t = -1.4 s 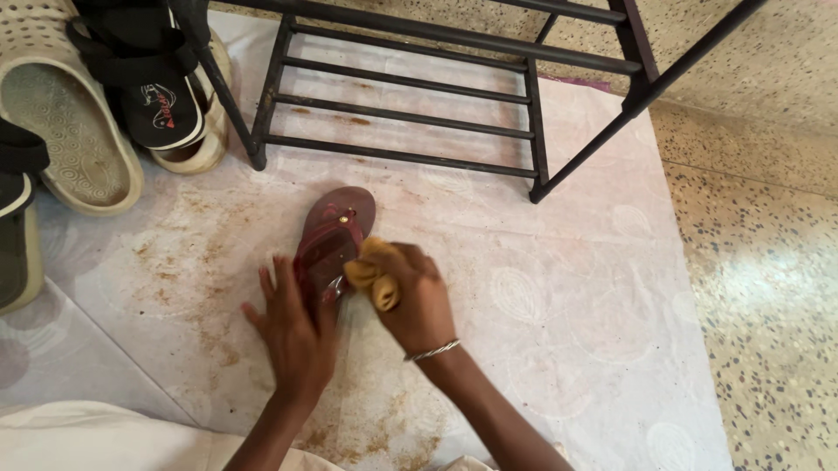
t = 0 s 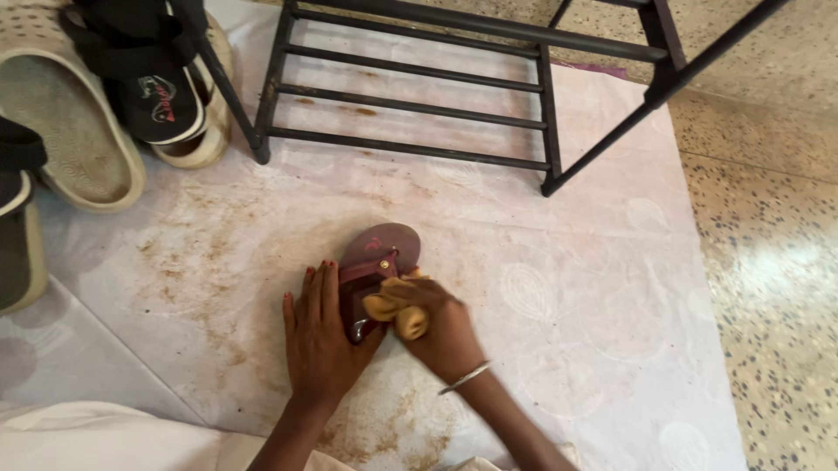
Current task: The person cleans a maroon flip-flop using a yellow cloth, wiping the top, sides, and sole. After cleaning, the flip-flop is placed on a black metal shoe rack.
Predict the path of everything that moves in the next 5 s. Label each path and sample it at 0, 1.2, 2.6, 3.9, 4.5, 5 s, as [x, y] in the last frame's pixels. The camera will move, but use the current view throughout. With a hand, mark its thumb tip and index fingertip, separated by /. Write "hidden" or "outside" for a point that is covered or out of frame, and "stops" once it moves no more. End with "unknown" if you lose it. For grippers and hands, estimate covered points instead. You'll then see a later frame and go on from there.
yellow cloth: [398, 306] [382, 261] [381, 310] [379, 290] [378, 313] [333, 325]
left hand: [384, 326]/[330, 264] [382, 319]/[329, 263] [382, 319]/[328, 262] [375, 317]/[329, 262] [382, 319]/[328, 263] [364, 343]/[314, 291]
right hand: [389, 323]/[383, 283] [380, 285]/[382, 233] [384, 324]/[376, 288] [371, 324]/[373, 262] [373, 345]/[378, 286] [370, 295]/[333, 291]

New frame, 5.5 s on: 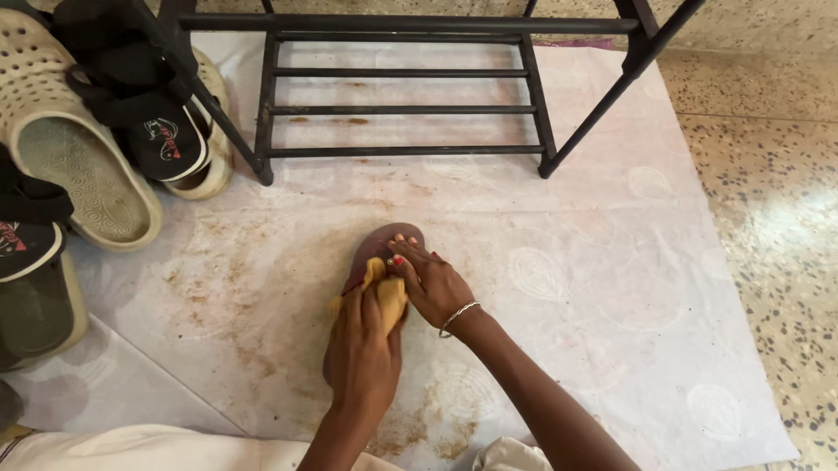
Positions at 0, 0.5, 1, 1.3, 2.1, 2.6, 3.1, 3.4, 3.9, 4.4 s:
maroon flip-flop: [369, 304] [376, 296] [369, 297] [369, 301] [370, 304] [370, 302] [371, 299] [369, 299] [384, 310] [419, 321]
yellow cloth: [381, 297] [376, 313] [363, 323] [367, 298] [360, 306] [363, 310] [346, 353] [358, 303] [362, 343] [391, 285]
left hand: [403, 314]/[376, 282] [380, 348]/[368, 309] [374, 359]/[366, 319] [378, 322]/[378, 285] [375, 326]/[383, 287] [380, 334]/[386, 296] [351, 389]/[361, 340] [381, 327]/[385, 291] [359, 371]/[352, 327] [394, 305]/[389, 282]
right hand: [407, 265]/[397, 244] [405, 265]/[396, 239] [404, 267]/[394, 241] [403, 269]/[393, 242] [403, 267]/[393, 244] [403, 268]/[394, 242] [405, 270]/[396, 241] [405, 270]/[396, 242] [419, 286]/[397, 270] [415, 289]/[398, 249]

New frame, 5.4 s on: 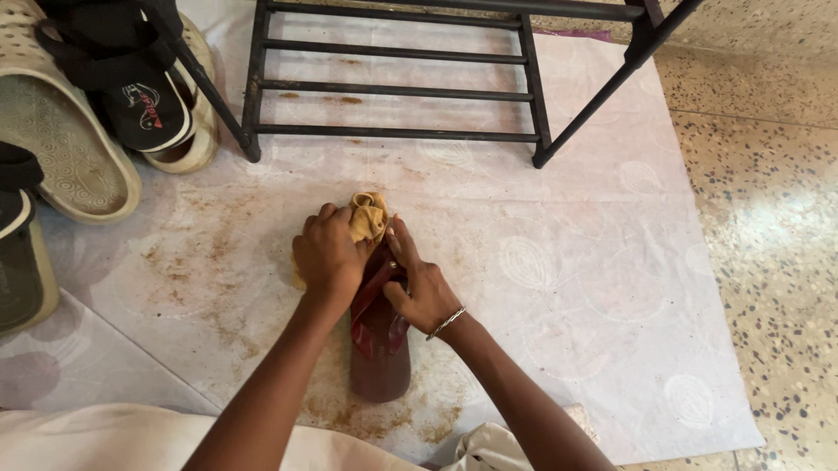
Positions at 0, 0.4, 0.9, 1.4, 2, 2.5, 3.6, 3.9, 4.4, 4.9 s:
maroon flip-flop: [380, 311] [383, 310] [384, 308] [384, 307] [387, 313] [391, 310] stops
yellow cloth: [360, 222] [362, 249] [356, 233] [364, 212] [430, 216] [401, 235] [418, 249] [399, 231] [402, 234] [420, 250]
left hand: [361, 245]/[350, 222] [358, 275]/[356, 247] [361, 264]/[358, 237] [370, 229]/[361, 201] [433, 243]/[425, 208] [393, 292]/[377, 255] [381, 288]/[373, 254] stops
right hand: [397, 292]/[402, 215] [373, 295]/[404, 222] [370, 297]/[402, 224] [369, 296]/[403, 227] [396, 271]/[452, 199] [414, 268]/[409, 213] [417, 275]/[412, 236] [401, 260]/[396, 219] [407, 256]/[396, 223] [440, 265]/[416, 240]

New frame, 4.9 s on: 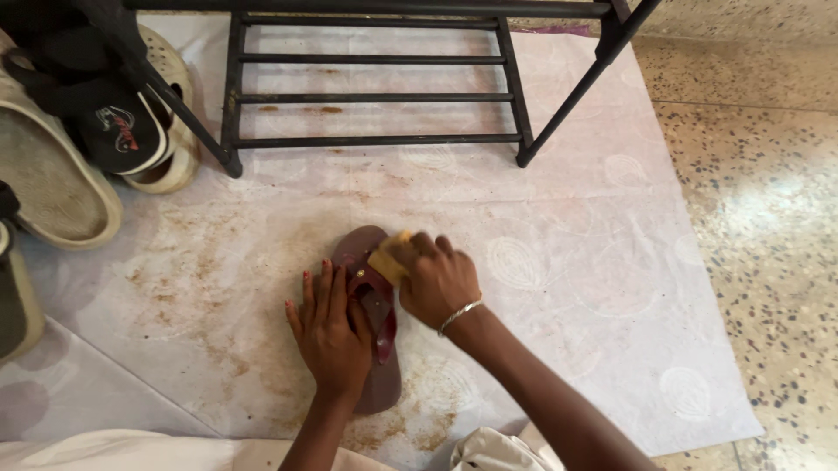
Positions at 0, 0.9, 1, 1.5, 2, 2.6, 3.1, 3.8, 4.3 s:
maroon flip-flop: [369, 318] [365, 315] [363, 316] [364, 317] [367, 312] [334, 297] stops
yellow cloth: [394, 258] [385, 249] [392, 266] [371, 241] [374, 233] [358, 234] [356, 234] [356, 228] [362, 217]
left hand: [353, 299]/[341, 267] [347, 298]/[328, 264] [347, 297]/[326, 263] [347, 295]/[325, 260] [353, 294]/[331, 260] [316, 272]/[295, 238] [318, 277]/[297, 243] [327, 274]/[307, 241] [321, 279]/[301, 245]
right hand: [414, 273]/[389, 248] [386, 265]/[370, 238] [408, 284]/[379, 263] [372, 267]/[360, 232] [384, 250]/[368, 216] [375, 262]/[350, 223] [364, 253]/[344, 211] [364, 256]/[349, 219] [368, 240]/[355, 199]

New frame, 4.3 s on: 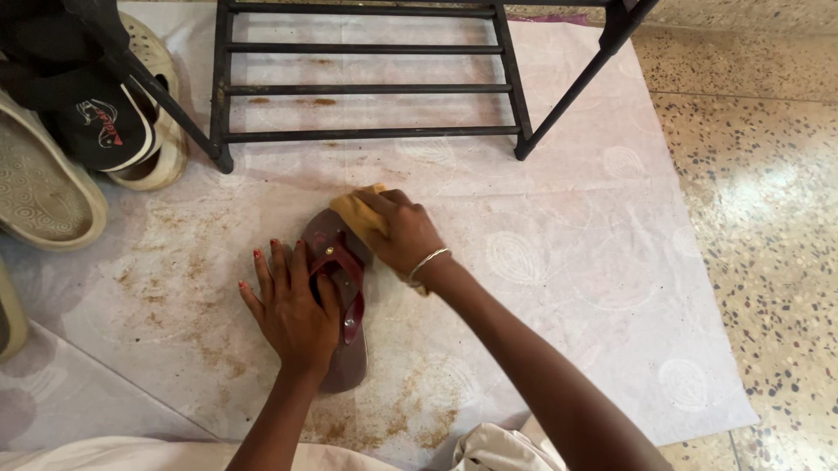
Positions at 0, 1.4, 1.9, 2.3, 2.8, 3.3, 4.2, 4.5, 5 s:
yellow cloth: [361, 213] [370, 236] [361, 243] [378, 262] [371, 244] [327, 242] [341, 280] [339, 272] [350, 293]
left hand: [320, 276]/[299, 242] [322, 275]/[303, 241] [322, 274]/[302, 242] [323, 279]/[302, 247] [317, 283]/[305, 251] [316, 290]/[297, 253] [309, 288]/[292, 255] [305, 295]/[289, 257] [307, 286]/[286, 256]
right hand: [367, 237]/[354, 195] [379, 251]/[364, 221] [370, 277]/[358, 234] [379, 290]/[365, 256] [379, 271]/[362, 232] [339, 269]/[317, 228] [360, 305]/[339, 249] [357, 303]/[334, 257] [334, 319]/[323, 284]

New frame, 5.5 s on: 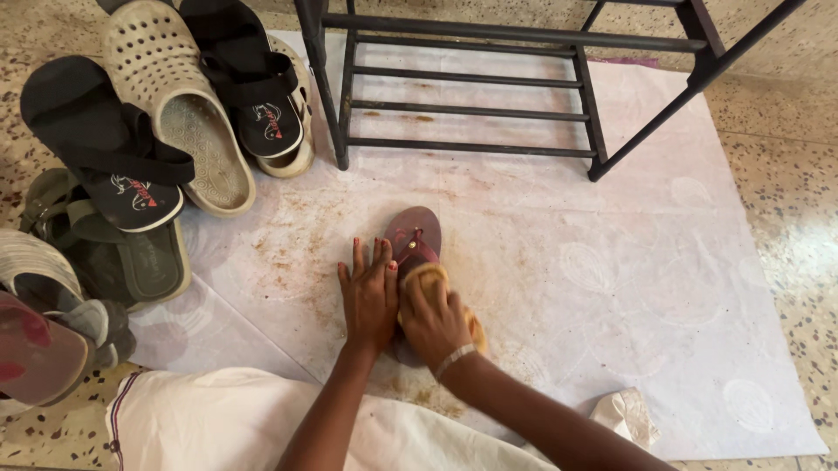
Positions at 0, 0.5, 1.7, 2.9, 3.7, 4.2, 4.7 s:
maroon flip-flop: [412, 288] [416, 297] [416, 291] [430, 282] [434, 279] [435, 281] [441, 294]
yellow cloth: [431, 290] [422, 366] [443, 248] [429, 251] [483, 225] [473, 239] [481, 247]
left hand: [391, 267]/[386, 245] [395, 273]/[389, 247] [444, 308]/[447, 278] [443, 314]/[442, 288] [443, 310]/[426, 275] [442, 310]/[428, 279] [457, 327]/[426, 289]
right hand: [413, 315]/[405, 286] [427, 399]/[410, 356] [450, 270]/[432, 254] [435, 265]/[429, 246] [482, 246]/[479, 224] [476, 255]/[476, 230] [478, 255]/[487, 241]

